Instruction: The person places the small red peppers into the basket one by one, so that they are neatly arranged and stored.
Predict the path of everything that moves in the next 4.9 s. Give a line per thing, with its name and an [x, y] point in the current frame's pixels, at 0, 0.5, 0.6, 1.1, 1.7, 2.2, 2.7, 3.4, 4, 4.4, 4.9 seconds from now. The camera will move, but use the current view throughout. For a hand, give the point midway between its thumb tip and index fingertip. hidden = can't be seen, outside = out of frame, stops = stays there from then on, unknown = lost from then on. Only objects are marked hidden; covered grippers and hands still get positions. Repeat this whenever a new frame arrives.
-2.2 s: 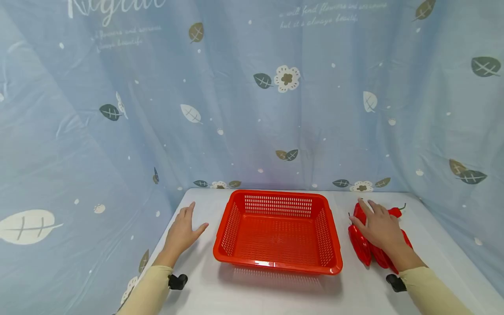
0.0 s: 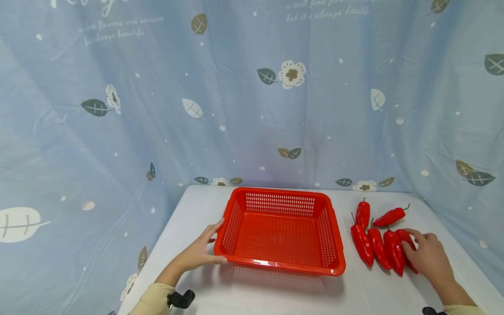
small red pepper: [409, 249] [409, 250] [408, 250] [409, 250] [409, 246] [406, 242] [398, 243] [388, 239] [379, 235] [374, 233] [368, 231]
right hand: [410, 244] [409, 246] [408, 246] [409, 247] [411, 243] [408, 238] [399, 235] [389, 233] [380, 229] [375, 227] [369, 225]

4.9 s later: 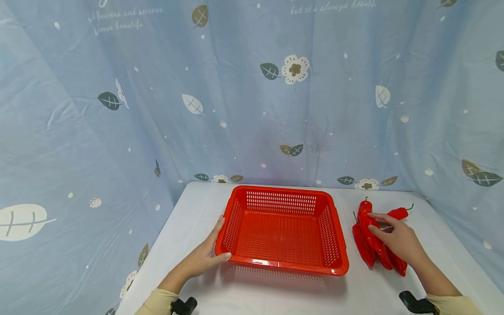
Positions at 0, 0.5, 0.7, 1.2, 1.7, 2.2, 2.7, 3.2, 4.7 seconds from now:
red plastic basket: [282, 230] [283, 230] [283, 230] [284, 230] [287, 229] [289, 229] [292, 229] [293, 229] [296, 229]
small red pepper: [371, 232] [364, 228] [360, 225] [353, 219] [346, 214] [338, 209] [331, 206] [324, 203] [301, 206]
right hand: [371, 225] [365, 222] [363, 220] [355, 214] [346, 209] [336, 204] [329, 201] [322, 197] [297, 200]

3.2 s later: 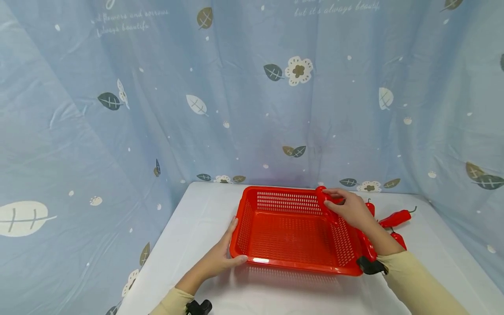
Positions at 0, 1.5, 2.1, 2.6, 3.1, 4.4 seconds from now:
small red pepper: [327, 204] [303, 207] [293, 211] [285, 214] [277, 217] [264, 225]
right hand: [325, 198] [299, 200] [288, 205] [278, 208] [270, 212] [260, 221]

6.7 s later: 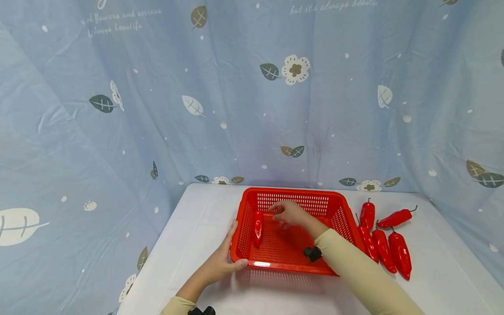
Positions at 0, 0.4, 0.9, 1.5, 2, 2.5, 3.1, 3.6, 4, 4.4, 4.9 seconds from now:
right hand: [269, 218] [276, 215] [285, 208] [299, 207] [307, 207] [317, 205] [327, 206] [340, 207] [350, 210] [360, 212] [373, 222]

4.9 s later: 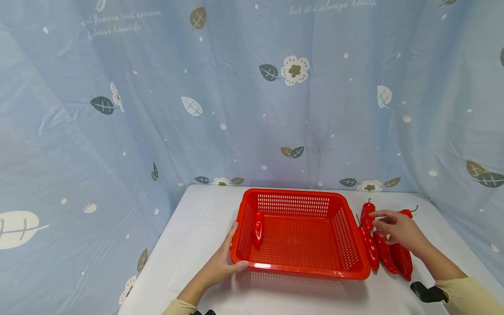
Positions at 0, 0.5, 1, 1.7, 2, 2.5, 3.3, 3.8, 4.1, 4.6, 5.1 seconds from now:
plump red pepper with stem: [402, 258] [402, 258] [402, 258] [396, 253] [395, 252] [395, 253] [393, 252] [387, 247] [384, 244] [374, 241] [365, 240]
right hand: [373, 222] [386, 228] [395, 234] [397, 248] [396, 249] [399, 250] [399, 248] [395, 242] [392, 239] [385, 235] [380, 232]

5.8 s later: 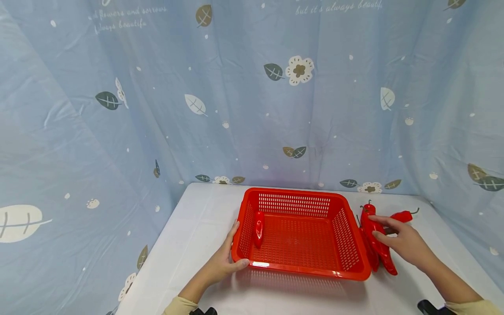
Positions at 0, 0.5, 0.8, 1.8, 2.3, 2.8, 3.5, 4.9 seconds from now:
plump red pepper with stem: [374, 235] [367, 233] [363, 230] [344, 220] [336, 217] [328, 212] [316, 212] [299, 224]
right hand: [373, 229] [364, 226] [361, 224] [339, 213] [331, 210] [322, 206] [311, 207] [292, 219]

